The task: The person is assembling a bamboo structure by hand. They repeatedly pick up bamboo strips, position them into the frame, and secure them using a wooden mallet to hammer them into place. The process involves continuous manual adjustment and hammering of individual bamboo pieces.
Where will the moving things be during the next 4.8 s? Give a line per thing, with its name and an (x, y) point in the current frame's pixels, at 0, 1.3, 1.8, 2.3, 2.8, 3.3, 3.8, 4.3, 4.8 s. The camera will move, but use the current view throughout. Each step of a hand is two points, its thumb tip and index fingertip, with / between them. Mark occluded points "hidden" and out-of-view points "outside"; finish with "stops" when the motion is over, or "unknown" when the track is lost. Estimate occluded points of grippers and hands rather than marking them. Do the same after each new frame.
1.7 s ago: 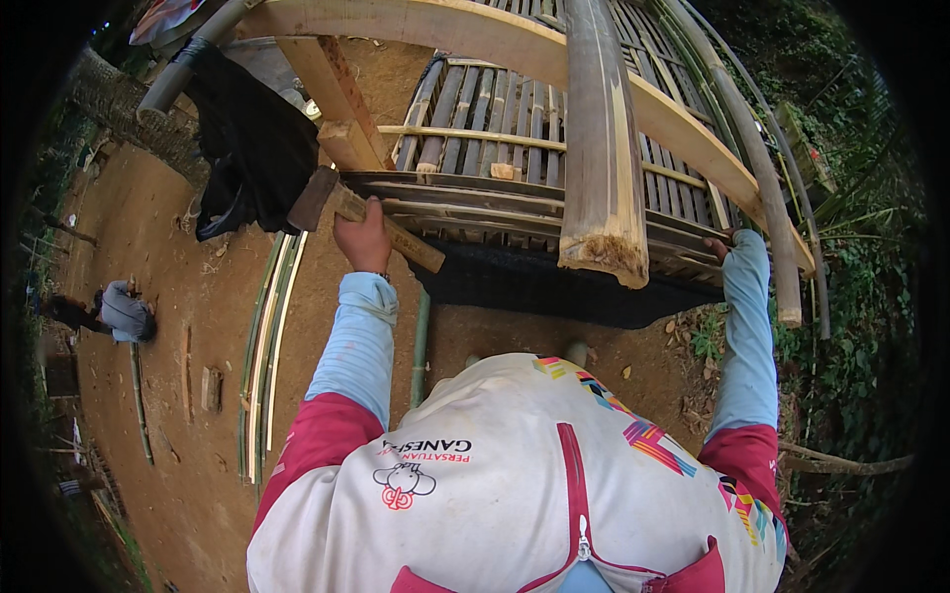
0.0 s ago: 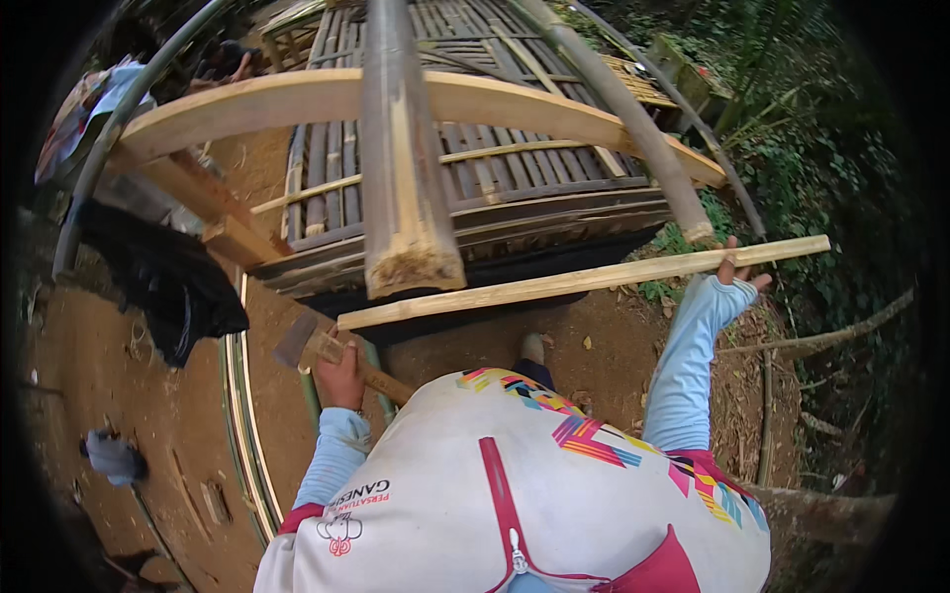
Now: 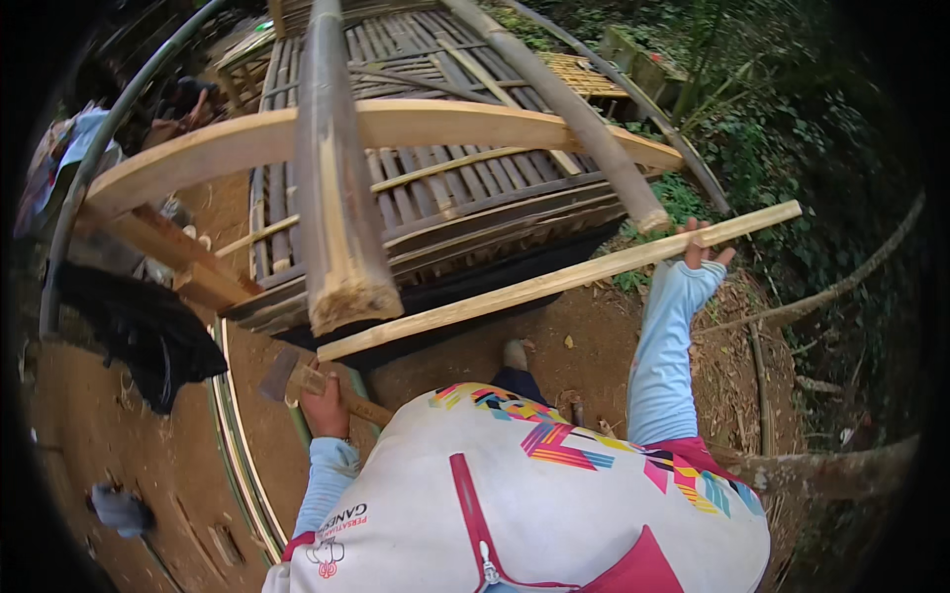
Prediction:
wooden-handled hatchet hammer: (316, 385) (348, 420) (331, 444) (326, 409) (305, 344) (280, 323) (284, 311) (283, 317) (288, 309)
long split bamboo strip: (564, 279) (651, 251) (455, 317) (417, 249) (407, 235) (382, 242) (489, 220) (477, 209) (399, 233)
left hand: (332, 375)/(320, 360) (362, 416)/(353, 409) (333, 428)/(336, 431) (332, 391)/(326, 386) (307, 325)/(283, 320) (283, 297)/(262, 300) (273, 299)/(260, 298) (268, 295)/(261, 302) (291, 294)/(281, 297)
right hand: (695, 237)/(729, 244) (612, 313)/(600, 278) (532, 323)/(506, 304) (471, 249)/(460, 239) (434, 213)/(421, 202) (407, 225)/(428, 215) (382, 225)/(404, 213) (382, 225)/(403, 214) (428, 229)/(428, 221)

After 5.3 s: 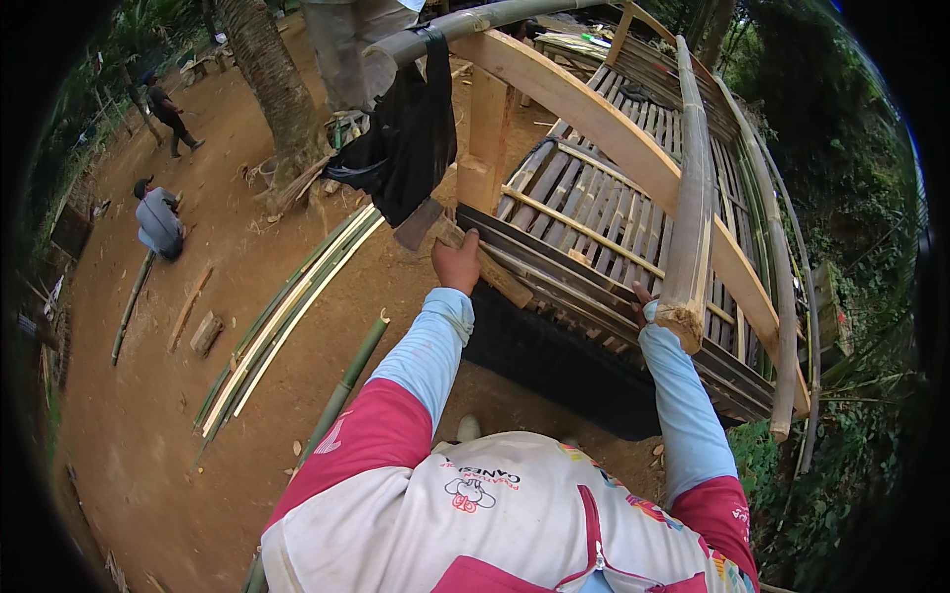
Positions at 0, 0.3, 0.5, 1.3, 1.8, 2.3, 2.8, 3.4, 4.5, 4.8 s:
wooden-handled hatchet hammer: (456, 243) (445, 240) (450, 240) (459, 243) (460, 239) (459, 280) (484, 248) (488, 244) (514, 226) (506, 227)
left hand: (469, 231)/(452, 216) (464, 228)/(453, 217) (470, 229)/(458, 217) (472, 231)/(460, 219) (476, 230)/(460, 214) (477, 269)/(463, 249) (500, 243)/(489, 235) (501, 245)/(492, 235) (490, 230)/(492, 247) (450, 306)/(464, 307)
right hand: (635, 301)/(640, 296) (637, 292)/(648, 275) (640, 304)/(645, 282) (649, 304)/(644, 286) (647, 300)/(660, 296) (634, 302)/(639, 274) (636, 308)/(647, 293) (529, 333)/(545, 291) (499, 262)/(507, 250) (499, 261)/(509, 250)

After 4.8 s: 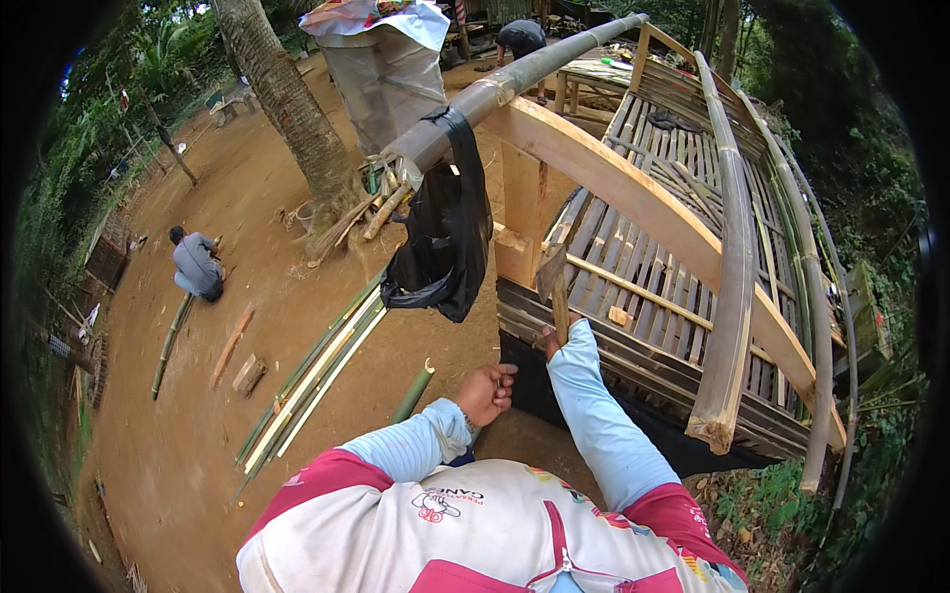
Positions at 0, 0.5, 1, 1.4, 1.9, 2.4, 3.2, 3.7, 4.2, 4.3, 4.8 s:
long split bamboo strip: (646, 353) (639, 352) (663, 363) (640, 350) (646, 356) (649, 354) (657, 360) (653, 353) (666, 363) (666, 360) (662, 356)
left hand: (501, 370)/(515, 369) (498, 396)/(509, 395) (461, 365)/(473, 371) (435, 353)/(450, 358) (429, 344)/(432, 348) (428, 344)/(435, 348) (426, 341)/(425, 348) (433, 347)/(432, 355) (431, 349)/(431, 355) stops
right hand: (550, 329)/(559, 317) (553, 330)/(564, 321) (590, 334)/(596, 332) (604, 325)/(591, 310) (610, 330)/(598, 315) (614, 330)/(600, 313) (615, 333)/(602, 317) (611, 331)/(598, 315) (614, 337)/(612, 324) (609, 339)/(610, 326) (605, 335)/(603, 324)

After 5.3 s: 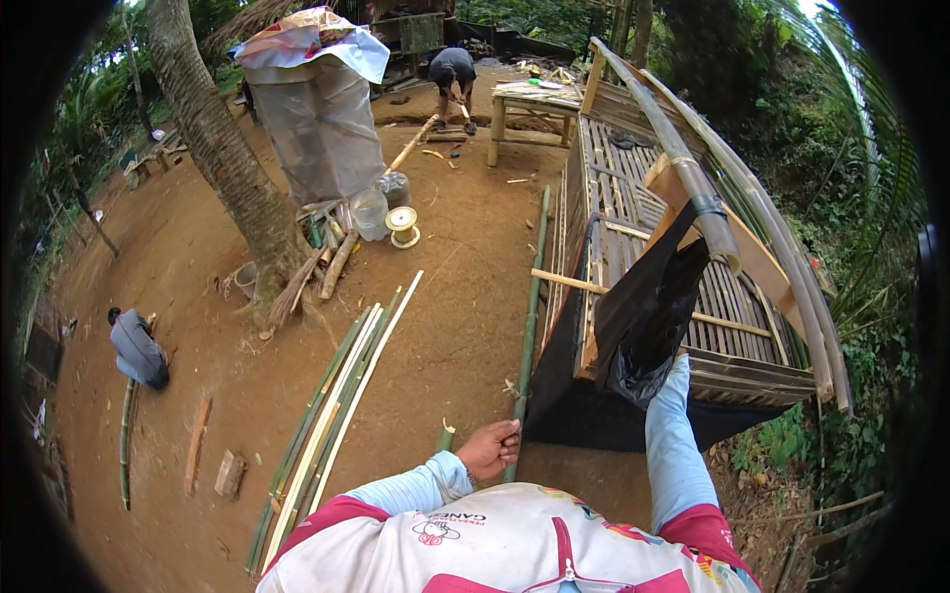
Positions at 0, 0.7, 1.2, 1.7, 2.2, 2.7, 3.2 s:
wooden-handled hatchet hammer: hidden (666, 333) (640, 328) (635, 322) (635, 317) (636, 316) (628, 315)
left hand: (516, 423)/(514, 433) (535, 444)/(531, 449) (593, 466)/(589, 471) (604, 464)/(601, 467) unknown
right hand: (660, 357)/(661, 345) (653, 354)/(660, 348) (640, 363)/(645, 353) (638, 362)/(644, 351) (636, 356)/(642, 344) (636, 354)/(642, 342) (646, 337)/(640, 338)

